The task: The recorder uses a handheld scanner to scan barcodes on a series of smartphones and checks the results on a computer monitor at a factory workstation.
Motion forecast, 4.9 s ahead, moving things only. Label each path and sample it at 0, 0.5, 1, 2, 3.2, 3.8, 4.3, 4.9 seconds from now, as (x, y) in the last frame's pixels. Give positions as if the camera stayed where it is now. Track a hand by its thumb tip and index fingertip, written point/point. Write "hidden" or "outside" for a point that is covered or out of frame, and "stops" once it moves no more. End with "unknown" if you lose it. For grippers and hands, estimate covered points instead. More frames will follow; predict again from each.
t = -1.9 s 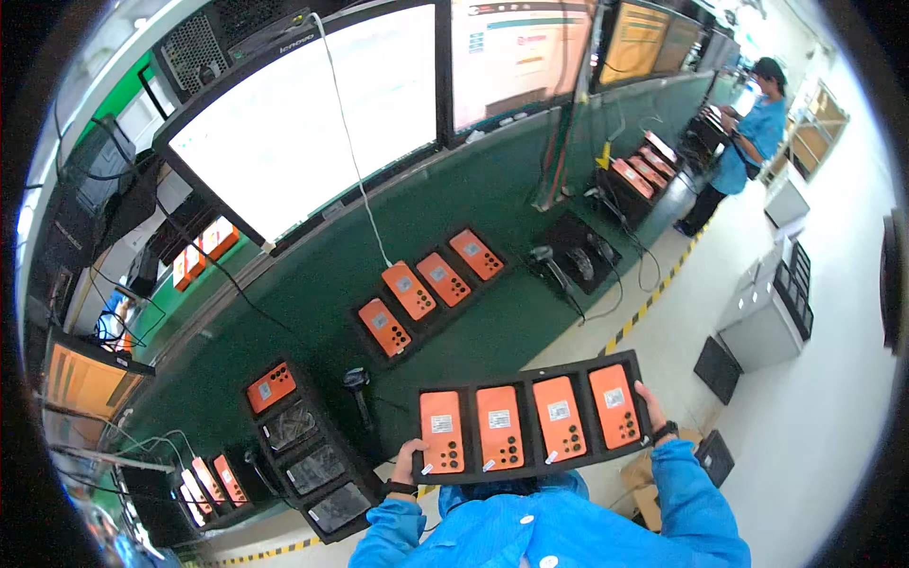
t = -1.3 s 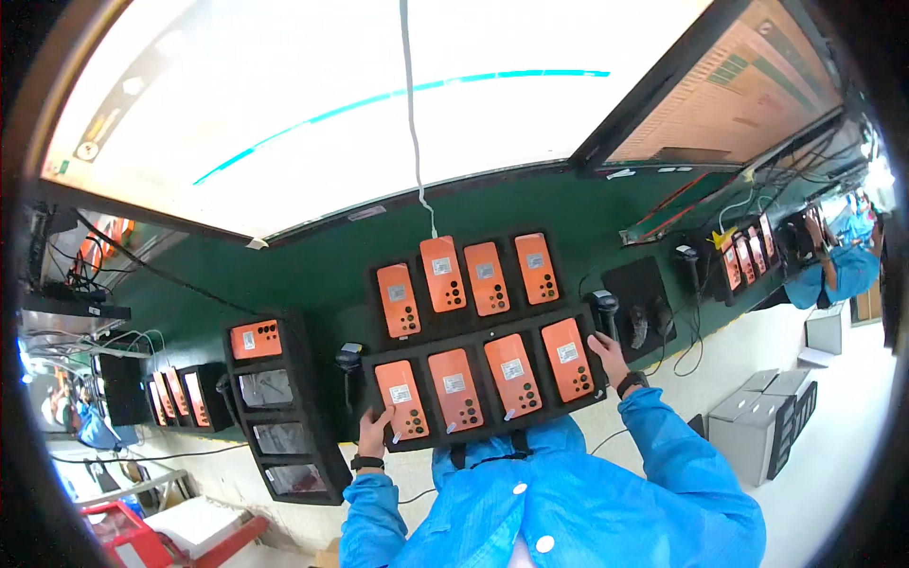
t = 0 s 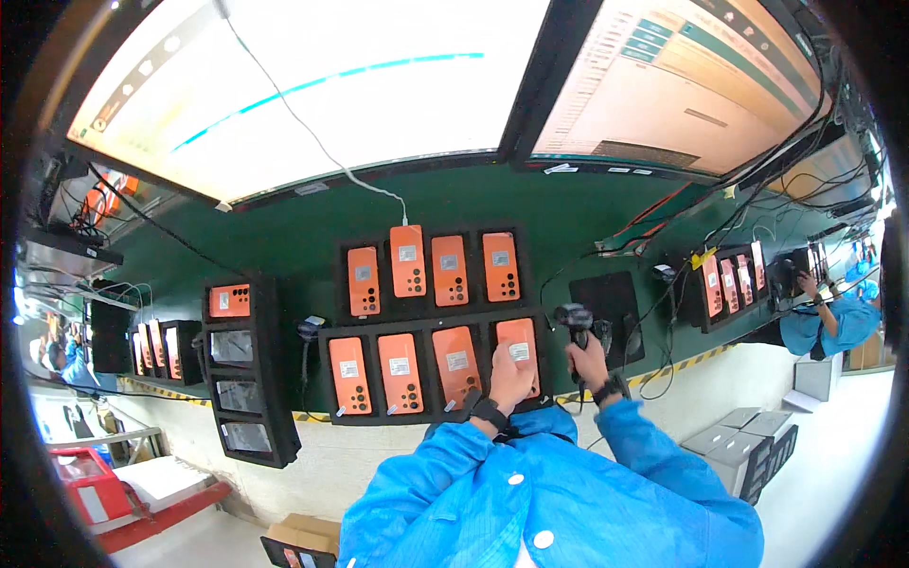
orange smartphone: (517, 355) (528, 366) (528, 382) (516, 339) (498, 366) (498, 366) hidden hidden
black barcode scanner: (575, 325) (579, 305) (579, 305) hidden hidden hidden hidden hidden
white USB cable: hidden hidden hidden hidden (110, 262) (110, 262) (110, 262) (91, 291)
black USB cable: (547, 284) (546, 291) (568, 321) (578, 255) hidden hidden hidden hidden
left hand: (527, 363)/(506, 336) (523, 361)/(517, 345) (522, 378)/(521, 362) (457, 403)/(446, 388) (371, 544)/(372, 541) (226, 476)/(228, 474) (140, 345)/(142, 341) (154, 327)/(153, 331)
right hand: (570, 346)/(571, 342) (535, 338)/(542, 330) (545, 362)/(547, 357) (517, 289)/(522, 278) (313, 462)/(320, 458) (181, 420)/(186, 421) (155, 326)/(160, 322) (161, 324)/(166, 326)

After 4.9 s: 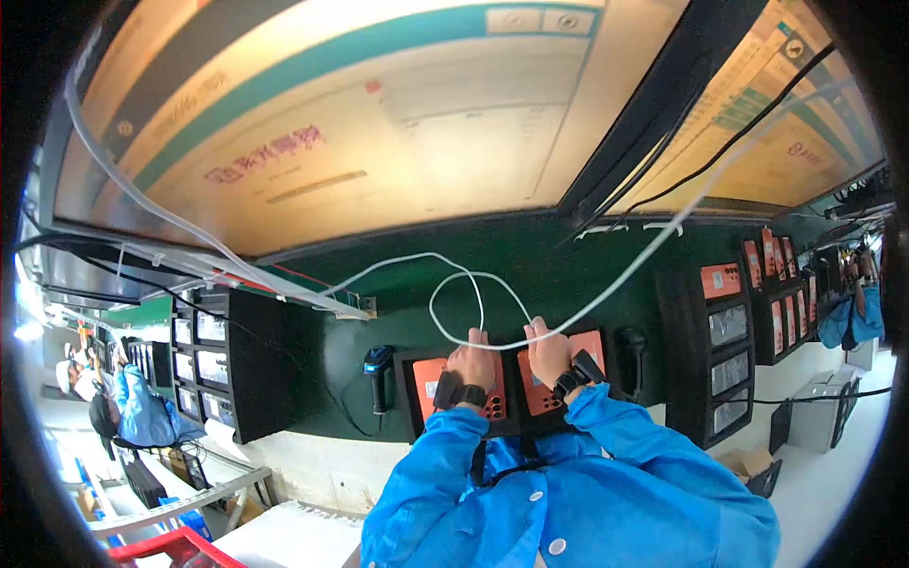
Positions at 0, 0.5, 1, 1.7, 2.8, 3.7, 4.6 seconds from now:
black foam tray of orange phones: (508, 381) (513, 382) (504, 268) (611, 208) stops
orange smartphone: hidden hidden (438, 393) (438, 393) (438, 393) (447, 415) (430, 378)
black barcode scanner: (633, 355) (633, 355) (633, 355) (633, 355) (633, 355) (633, 355) (620, 377)
white USB cable: (270, 281) (300, 247) (176, 273) (368, 236) (403, 221) (321, 250) (358, 273)
white USB cable: (653, 247) (720, 268) (711, 223) (690, 234) stops
left hand: (483, 341)/(480, 348) (434, 415)/(416, 421) (404, 307)/(392, 298) (391, 375)/(381, 372) (416, 391)/(406, 378) (441, 409)/(440, 397) (485, 382)/(486, 373)
right hand: (529, 332)/(533, 334) (610, 383)/(622, 385) (601, 280)/(616, 270) (520, 372)/(509, 376) (500, 375)/(490, 382) (445, 400)/(446, 395) (617, 391)/(618, 385)

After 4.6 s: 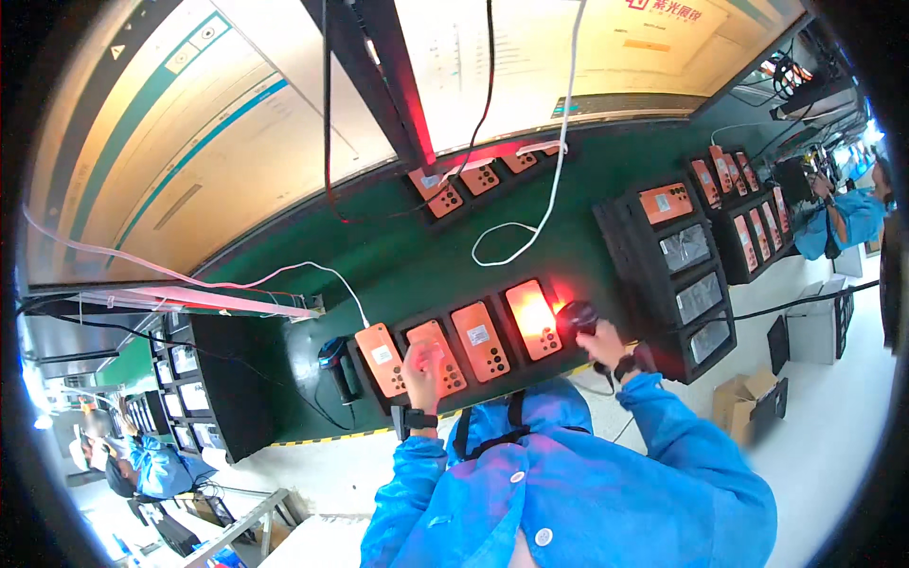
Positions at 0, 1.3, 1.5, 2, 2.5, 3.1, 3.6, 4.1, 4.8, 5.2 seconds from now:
orange smartphone: (534, 318) (539, 324) (551, 334) (545, 333) (554, 341) (521, 297) stops
black barcode scanner: (579, 322) hidden hidden (587, 284) stops
white USB cable: (561, 156) (561, 156) (496, 120) (591, 152) (504, 186) (445, 228) stops
left hand: (435, 353)/(433, 344) (531, 316)/(522, 306) (543, 335)/(535, 327) (535, 332)/(527, 327) (544, 338)/(537, 332) (511, 302)/(500, 288) (684, 413)/(685, 407) (777, 361)/(778, 356) (742, 250)/(732, 238) (740, 251)/(732, 242)
right hand: (579, 338)/(581, 331) (566, 257)/(578, 242) (529, 237)/(532, 225) (544, 303)/(540, 302) (554, 328)/(553, 321) (617, 378)/(611, 375) (652, 459)/(650, 459) (725, 394)/(720, 394) (761, 199)/(755, 196) (699, 151)/(695, 148)

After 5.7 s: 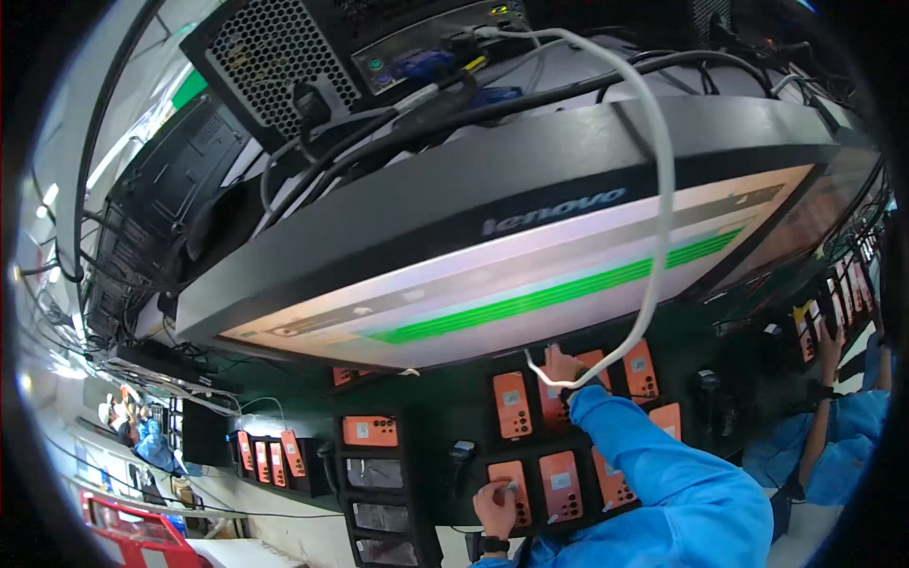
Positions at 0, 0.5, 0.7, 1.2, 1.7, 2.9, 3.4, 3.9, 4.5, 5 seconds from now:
black foam tray of orange phones: (575, 389) (575, 389) (575, 388) (575, 389) (587, 346) (603, 325) (503, 313) stops
black barcode scanner: (460, 463) (460, 463) (460, 463) (460, 463) (460, 463) (460, 463) (460, 463) (469, 459) (495, 519) (473, 500)
white USB cable: (656, 277) (723, 257) (730, 257) (718, 254) (754, 241) (776, 242) (616, 312) (710, 325) (742, 368) (438, 424)
left hand: (509, 490)/(505, 487) (483, 493)/(484, 488) (486, 499)/(488, 494) (485, 498)/(486, 494) (485, 497)/(486, 492) (487, 497)/(487, 491) (481, 510)/(480, 505) (478, 466)/(462, 459) (503, 530)/(497, 526) (482, 510)/(479, 514)
right hand: (544, 354)/(551, 355) (580, 384)/(590, 382) (572, 405)/(586, 400) (572, 413)/(589, 408) (598, 357)/(607, 355) (626, 323)/(610, 327) (465, 361)/(460, 371) (672, 469)/(617, 496) (638, 533)/(628, 539) (500, 493)/(511, 482)

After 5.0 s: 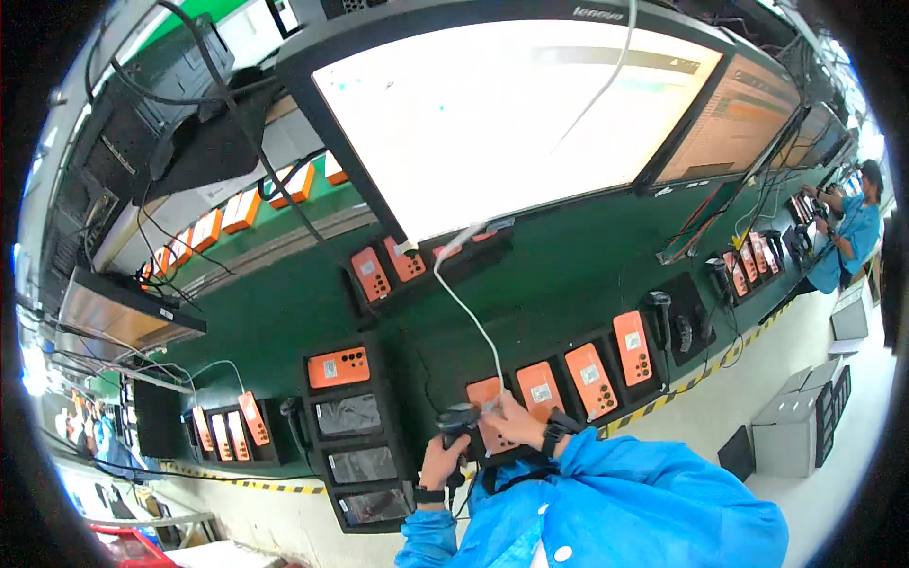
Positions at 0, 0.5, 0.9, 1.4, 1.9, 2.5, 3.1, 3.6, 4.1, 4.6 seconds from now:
orange smartphone: (491, 415) (492, 417) (501, 432) (499, 417) (490, 400) stops
black barcode scanner: (662, 315) (662, 315) (662, 315) (662, 315) (662, 315) (654, 311) (630, 382) (615, 385) stops
black barcode scanner: (456, 429) (431, 393) stops
white USB cable: (454, 270) (511, 229) (441, 277) (545, 187) stops
black USB cable: hidden hidden hidden hidden (650, 273) (650, 306) (648, 342) (638, 342) (637, 336) (631, 337)
left hand: (467, 437)/(464, 445) (439, 399)/(421, 391) unknown
right hand: (484, 413)/(492, 402) (499, 401)/(507, 397) (506, 403)/(497, 403) (532, 377)/(530, 358) (623, 308)/(627, 313) (647, 336)/(661, 325) (639, 411)/(638, 382) (620, 412)/(623, 392) stops

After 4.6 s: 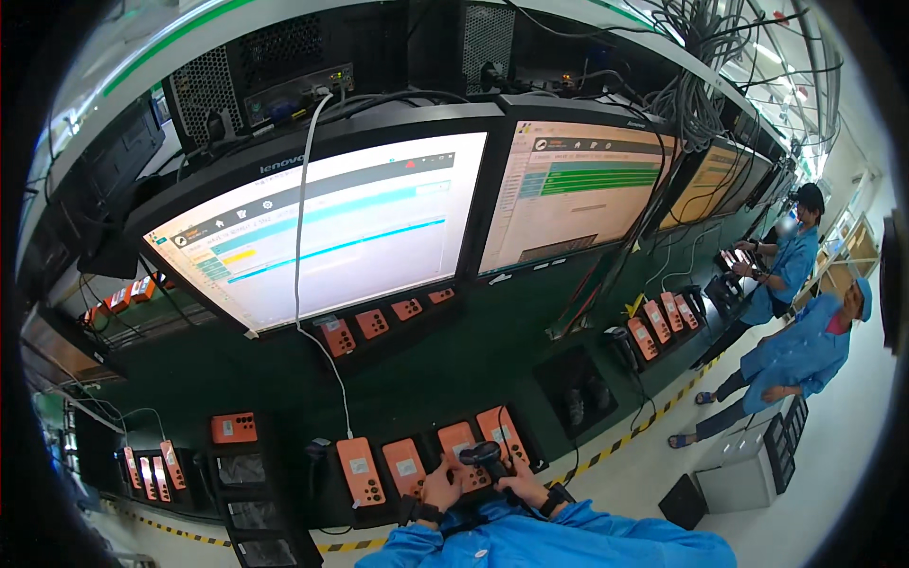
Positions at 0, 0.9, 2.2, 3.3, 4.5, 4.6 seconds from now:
orange smartphone: (462, 454) (463, 454) (463, 454) (477, 467) (449, 453) (449, 453)
black barcode scanner: (486, 459) (492, 458) (498, 455) (532, 404) hidden hidden
black USB cable: (506, 415) (510, 423) (502, 411) (507, 368) hidden hidden
left hand: (458, 474)/(450, 458) (459, 476)/(444, 455) (460, 453)/(449, 440) (476, 470)/(473, 457) outside outside
right hand: (497, 484)/(503, 468) (503, 483)/(504, 456) (512, 478)/(505, 457) (507, 430)/(503, 430) (421, 547)/(403, 526) (414, 562)/(393, 543)

